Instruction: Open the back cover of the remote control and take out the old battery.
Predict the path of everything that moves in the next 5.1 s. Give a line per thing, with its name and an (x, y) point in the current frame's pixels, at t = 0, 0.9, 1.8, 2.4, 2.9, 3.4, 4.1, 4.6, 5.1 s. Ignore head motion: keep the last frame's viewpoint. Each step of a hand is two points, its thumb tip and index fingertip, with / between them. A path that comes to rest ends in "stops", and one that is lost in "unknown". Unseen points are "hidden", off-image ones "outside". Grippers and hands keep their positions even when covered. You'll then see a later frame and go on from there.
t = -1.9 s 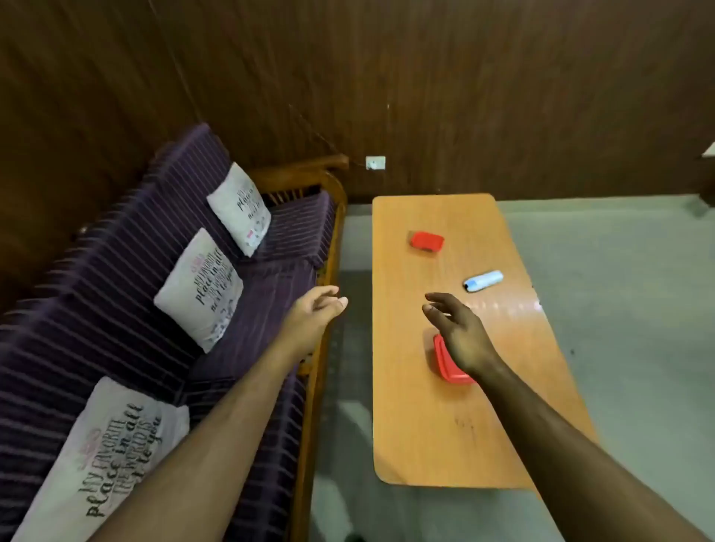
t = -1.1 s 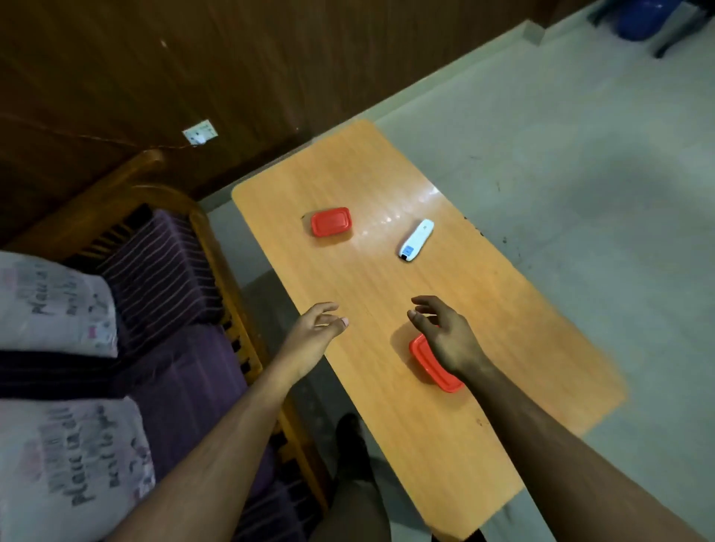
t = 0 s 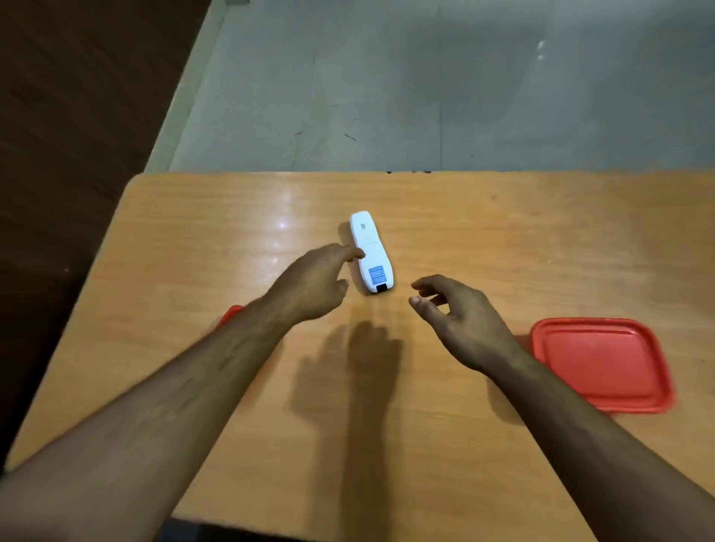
white remote control: (372, 253) (375, 398) (347, 473) (337, 489) (332, 498) (340, 525) (361, 495) (363, 463) (358, 459)
white battery cover: (363, 227) (353, 368) (345, 414) (335, 429) (327, 434) (320, 467) (313, 466) (285, 445) (279, 458)
red battery: hidden hidden hidden hidden hidden hidden (338, 492) (358, 470) (356, 468)
red battery: hidden hidden hidden hidden hidden hidden (339, 499) (365, 474) (358, 491)
left hand: (344, 282)/(361, 250) (359, 417)/(382, 376) (351, 459)/(346, 419) (338, 460)/(337, 436) (339, 470)/(329, 424) (337, 514)/(341, 464) (335, 503)/(330, 458) (304, 460)/(280, 426) (308, 461)/(293, 416)
right hand: (410, 295)/(409, 285) (392, 406)/(394, 397) (344, 483)/(338, 470) (331, 502)/(330, 481) (332, 507)/(329, 485) outside/(354, 477) (374, 487)/(356, 456) (385, 439)/(344, 427) (400, 443)/(355, 431)

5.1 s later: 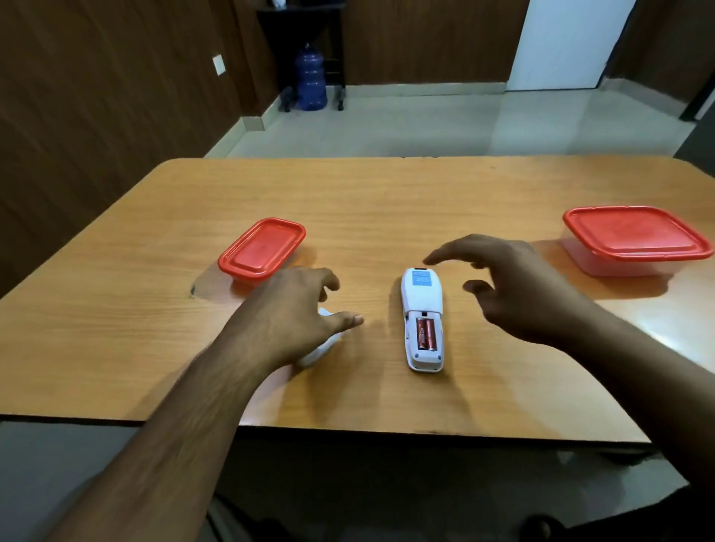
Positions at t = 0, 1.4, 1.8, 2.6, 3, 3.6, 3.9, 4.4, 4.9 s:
white battery cover: (322, 339) hidden hidden hidden (301, 328) stops
left hand: (364, 319)/(341, 286) (442, 356)/(418, 279) (444, 355)/(420, 278) (396, 275)/(429, 269) (453, 355)/(436, 289) (447, 363)/(431, 283) (449, 362)/(430, 286) (443, 367)/(429, 286) (448, 364)/(431, 291)
right hand: (472, 286)/(425, 260) (417, 328)/(424, 324) (412, 324)/(427, 317) (459, 267)/(466, 269) (438, 329)/(441, 330) (432, 332)/(427, 338) (433, 336)/(426, 339) (436, 346)/(424, 342) (436, 327)/(438, 331)

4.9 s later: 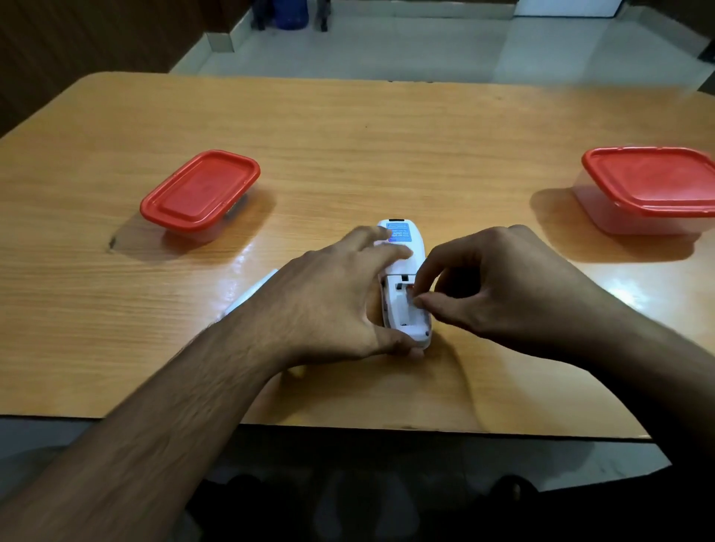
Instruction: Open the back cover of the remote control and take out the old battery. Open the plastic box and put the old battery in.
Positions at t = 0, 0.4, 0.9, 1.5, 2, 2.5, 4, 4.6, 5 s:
white remote control: (403, 284) (415, 308) stops
red battery: hidden (400, 236) (479, 288) (473, 288) (477, 292) stops
red battery: (411, 294) (473, 263) (502, 274) (488, 290) stops
large red lid: (658, 179) (658, 179) (658, 179) (658, 179) (658, 179) (662, 183) (682, 171) (698, 168) (712, 169)
left hand: (429, 348)/(414, 251) (389, 244)/(430, 247) (493, 267)/(484, 272) (459, 257)/(464, 265) (545, 215)/(535, 216) (650, 238)/(661, 167) outside/(655, 196) (714, 198)/(664, 197) (714, 206)/(666, 200)
right hand: (417, 299)/(419, 304) (483, 269)/(476, 279) (499, 268)/(509, 286) (494, 279)/(495, 289) (623, 208)/(618, 215) outside (668, 225)/(706, 183) (704, 202)/(691, 181) (714, 192)/(688, 177)

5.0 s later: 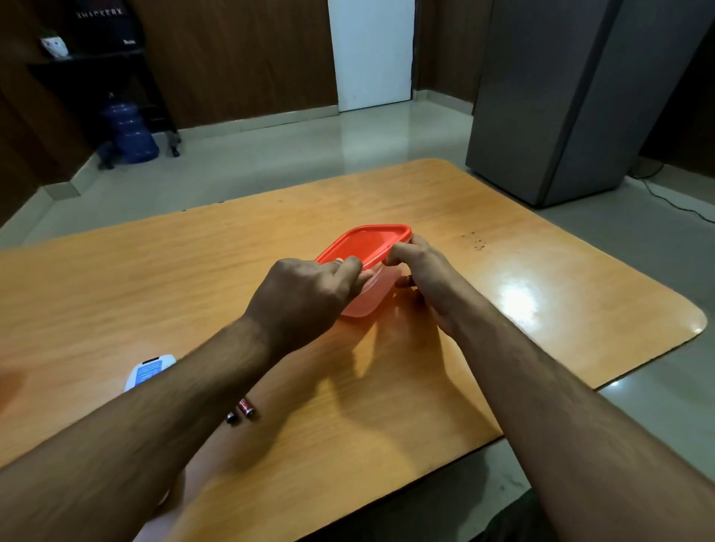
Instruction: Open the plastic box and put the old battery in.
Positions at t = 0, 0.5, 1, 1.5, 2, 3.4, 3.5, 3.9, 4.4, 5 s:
red battery: (231, 416) (231, 416) (231, 416) (231, 416) (231, 416) (365, 255) (371, 264) (365, 283) stops
red battery: (246, 408) (246, 408) (246, 408) (246, 408) (246, 408) (370, 296) (371, 300) (375, 309) stops
large red lid: (364, 246) (369, 237) (330, 211) (285, 266) (275, 282) (275, 282) (275, 282) (275, 282) (286, 267) (290, 211)
left hand: (367, 275)/(348, 275) (369, 256)/(350, 262) (306, 179)/(303, 195) (235, 250)/(233, 263) (221, 309)/(230, 300) (361, 253)/(352, 252) (369, 259)/(360, 255) (346, 244)/(339, 243) (306, 299)/(288, 258) (252, 195)/(266, 206)
right hand: (385, 256)/(380, 244) (385, 247)/(386, 243) (402, 266)/(389, 256) (418, 264)/(411, 266) (388, 251)/(398, 231) (368, 289)/(375, 291) (368, 289)/(374, 290) (390, 256)/(385, 255) (408, 260)/(416, 260) (407, 258)/(405, 277)

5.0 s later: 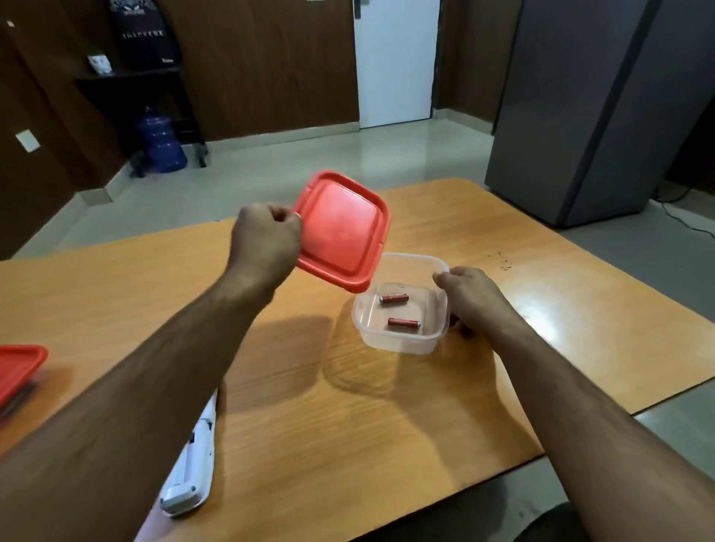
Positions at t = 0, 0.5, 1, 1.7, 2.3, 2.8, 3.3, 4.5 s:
large red lid: (341, 230) (403, 288) (401, 297) (388, 296) (382, 285) (386, 258) (383, 278) (440, 183)
large clear plastic box: (402, 304) (399, 326) (399, 334) (388, 321) (383, 311) (386, 294) (382, 310) (444, 190)
left hand: (295, 211)/(306, 222) (360, 269)/(355, 279) (366, 290)/(360, 268) (370, 226)/(370, 254) (364, 214)/(366, 236) (373, 252)/(365, 274) (364, 265)/(359, 291) (420, 181)/(419, 184)
right hand: (437, 276)/(434, 294) (441, 266)/(430, 286) (443, 269)/(431, 273) (423, 259)/(424, 251) (413, 237)/(401, 250) (398, 295)/(392, 290) (421, 258)/(414, 273) (476, 175)/(468, 179)

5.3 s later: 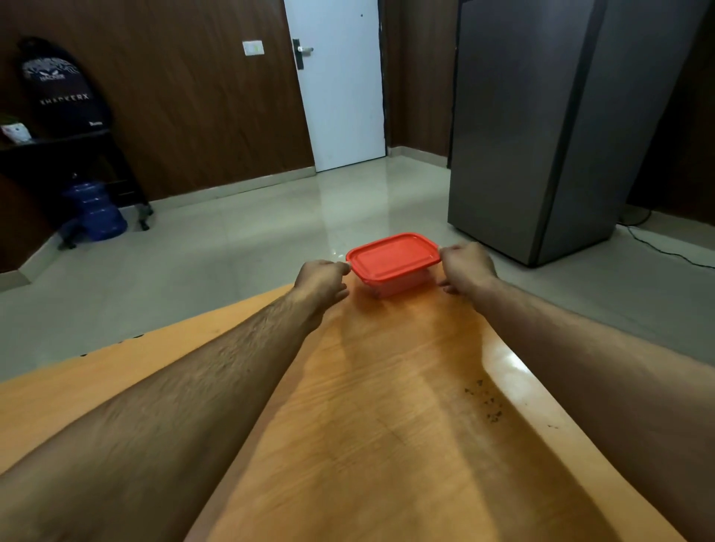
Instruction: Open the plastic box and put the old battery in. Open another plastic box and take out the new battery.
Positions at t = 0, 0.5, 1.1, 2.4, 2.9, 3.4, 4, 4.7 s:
left hand: (347, 268)/(344, 269) (177, 438)/(186, 416) unknown
right hand: (442, 246)/(436, 260) (290, 383)/(287, 383) outside outside outside unknown

